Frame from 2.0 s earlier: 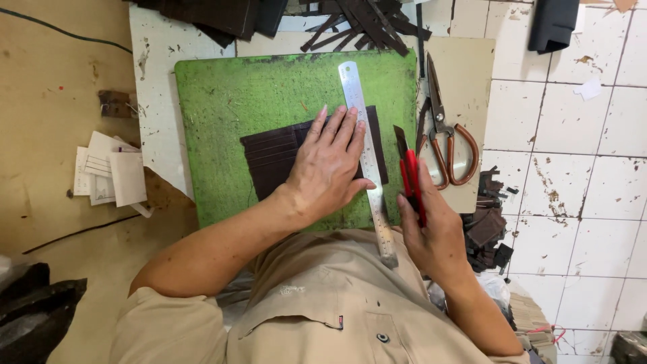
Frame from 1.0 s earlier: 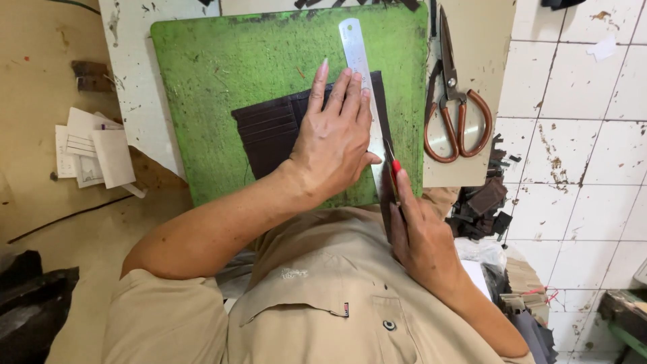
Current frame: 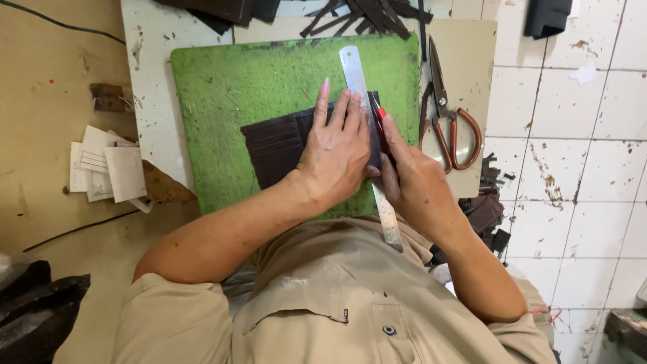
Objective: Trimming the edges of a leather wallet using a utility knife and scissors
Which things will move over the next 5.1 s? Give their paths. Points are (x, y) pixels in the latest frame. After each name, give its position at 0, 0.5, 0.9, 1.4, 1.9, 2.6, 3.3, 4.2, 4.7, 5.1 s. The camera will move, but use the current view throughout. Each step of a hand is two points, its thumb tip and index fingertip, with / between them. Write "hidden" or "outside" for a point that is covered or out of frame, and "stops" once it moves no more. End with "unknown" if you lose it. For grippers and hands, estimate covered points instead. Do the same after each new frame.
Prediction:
dark brown leather wallet: (307, 143) (312, 142) (318, 158) (318, 158) (321, 149) (316, 111) stops
steel ruler: (371, 149) (369, 149) (367, 149) (406, 130) (407, 135) (412, 128) stops
red utility knife: (383, 123) (405, 211) (391, 219) (431, 221) (453, 192) (362, 181) (357, 181) (365, 176) stops
left hand: (377, 175)/(367, 111) (382, 167)/(367, 108) (380, 111)/(370, 101) (340, 110)/(323, 85) (324, 126)/(307, 111) (341, 90)/(301, 78) stops
right hand: (382, 159)/(384, 116) (405, 241)/(412, 205) (375, 232)/(400, 222) (412, 222)/(430, 218) (434, 208)/(446, 193) (366, 210)/(367, 176) (364, 218)/(362, 177) (368, 208)/(370, 173) (373, 215)/(374, 176) (379, 217)/(373, 177)

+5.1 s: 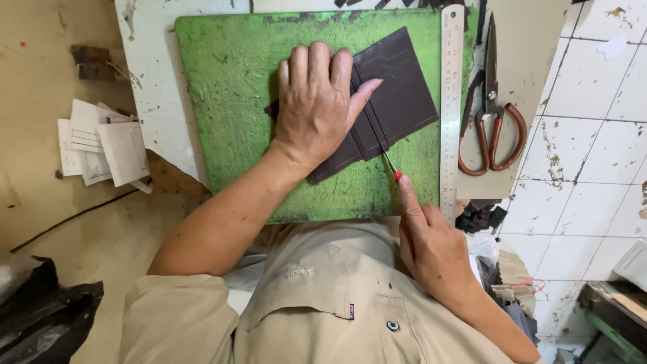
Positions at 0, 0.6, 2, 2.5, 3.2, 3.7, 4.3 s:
dark brown leather wallet: (354, 106) (407, 154) (380, 153) (378, 136) (371, 125) (372, 127) (376, 130)
steel ruler: (450, 116) (450, 116) (450, 116) (450, 116) (450, 116) (459, 122) (393, 121)
red utility knife: (398, 180) (499, 199) (472, 108) (451, 72) (491, 169) (469, 218) (410, 223)
left hand: (383, 80)/(340, 69) (387, 132)/(375, 126) (383, 140)/(383, 117) (399, 147)/(399, 101) (401, 145)/(396, 93) (398, 150)/(395, 93) (397, 152)/(392, 76)
right hand: (406, 222)/(406, 182) (443, 207)/(473, 199) (419, 143)/(449, 119) (413, 117)/(436, 90) (453, 185)/(486, 180) (443, 218)/(469, 203) (412, 226)/(422, 201)

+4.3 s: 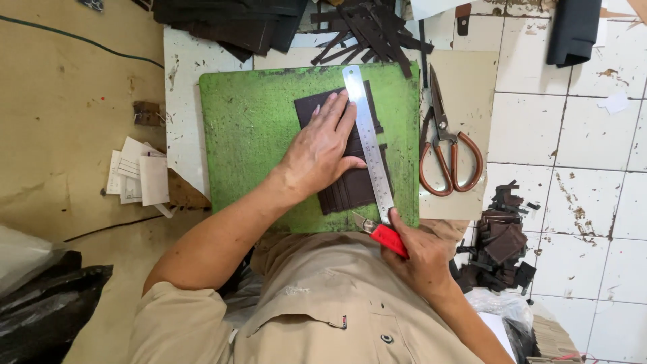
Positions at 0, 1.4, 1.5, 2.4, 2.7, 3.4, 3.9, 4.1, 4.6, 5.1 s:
red utility knife: (385, 237) (382, 238) (382, 238) (378, 236) (375, 236) (377, 235) (376, 236) (406, 226) (380, 116) (373, 103)
left hand: (365, 168)/(354, 107) (362, 167)/(359, 106) (362, 167)/(359, 107) (362, 167)/(359, 104) (362, 167)/(360, 106) (363, 167)/(360, 106) (379, 173)/(359, 107) (380, 173)/(358, 108) (371, 162)/(360, 106) (362, 147)/(359, 107)
right hand: (389, 242)/(393, 215) (387, 242)/(391, 213) (386, 243)/(390, 214) (378, 240)/(391, 209) (380, 243)/(384, 211) (380, 244)/(386, 211) (384, 244)/(388, 213) (395, 230)/(401, 203) (380, 147)/(388, 107) (373, 143)/(373, 101)

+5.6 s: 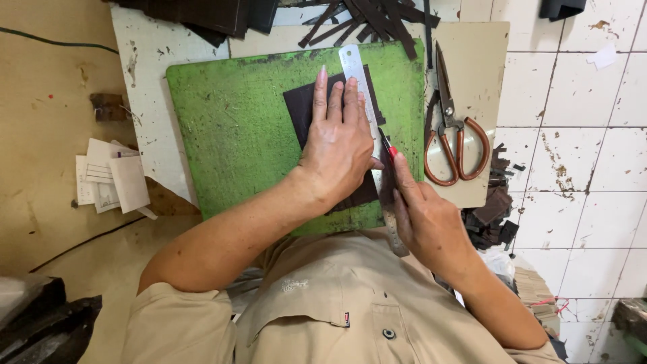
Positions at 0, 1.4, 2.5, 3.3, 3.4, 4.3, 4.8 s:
steel ruler: (374, 147) (376, 155) (372, 139) (374, 149) (373, 148) (374, 154) (434, 136)
red utility knife: (391, 154) (430, 155) (396, 175) (401, 175) (398, 173) (434, 236) (460, 238)
left hand: (378, 167)/(360, 98) (381, 169)/(360, 102) (381, 177)/(363, 97) (383, 177)/(364, 96) (382, 177)/(364, 97) (379, 159)/(353, 87) (338, 133)/(320, 77)
right hand: (398, 197)/(396, 155) (422, 189)/(431, 145) (398, 216)/(405, 180) (403, 211)/(412, 174) (399, 209)/(408, 170) (415, 254)/(437, 222) (426, 237)/(462, 228)

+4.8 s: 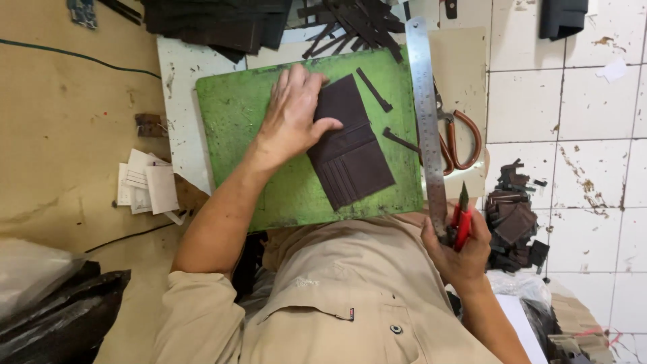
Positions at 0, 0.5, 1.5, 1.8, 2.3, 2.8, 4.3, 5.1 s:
dark brown leather wallet: (343, 143) (323, 155) (327, 158) (327, 151) (328, 162) (351, 170) (360, 178) (361, 180)
steel ruler: (428, 126) (388, 139) (388, 145) stops
red utility knife: (461, 220) (425, 206) (395, 116) (406, 115) (396, 168) stops
scissors with brown handles: (448, 117) (448, 117) (448, 117) (448, 117) (440, 112) (449, 144) (413, 182) (412, 178)
left hand: (339, 126)/(322, 78) (287, 126)/(281, 127) (283, 138)/(282, 120) (311, 150)/(305, 129) (310, 138)/(302, 117) (337, 140)/(330, 120) (352, 158)/(337, 129) (353, 161)/(339, 134)
right hand: (428, 221)/(460, 207) (402, 219)/(431, 189) (359, 151)/(378, 138) (373, 138)/(387, 130) (419, 140)/(434, 112) (421, 171)/(426, 150) (398, 195)/(382, 186) (401, 194)/(391, 189)

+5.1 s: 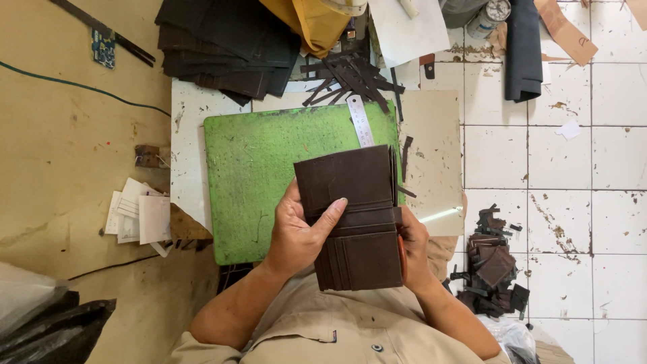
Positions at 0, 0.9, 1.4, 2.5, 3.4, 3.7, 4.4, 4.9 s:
dark brown leather wallet: (352, 217) (341, 217) (332, 211) (280, 175) (291, 185) stops
steel ruler: (361, 123) (361, 123) (361, 123) (361, 123) (431, 168) (474, 175) (426, 182) (408, 193)
red utility knife: (384, 207) (384, 207) (384, 207) (349, 194) (487, 262) (519, 276) (477, 271) (455, 282)
scissors with brown handles: (397, 217) (416, 193) (430, 160) (436, 161) stops
thin dark leather strip: hidden hidden hidden hidden (362, 135) (362, 135) (375, 128) hidden
thin dark leather strip: (406, 192) (406, 192) (406, 192) hidden (407, 178) hidden hidden hidden
left hand: (346, 199)/(335, 175) (338, 201)/(327, 178) (325, 189)/(316, 170) (263, 180)/(239, 163) (402, 203)/(415, 186) (389, 164)/(411, 165) (358, 119)/(360, 117) (354, 118)/(357, 107)
right hand: (388, 231)/(379, 226) (397, 202)/(404, 199) (426, 175)/(434, 160) (351, 211)/(359, 181) (454, 247)/(468, 256) (480, 253)/(493, 266) (443, 258)/(455, 265) (428, 271)/(437, 277)

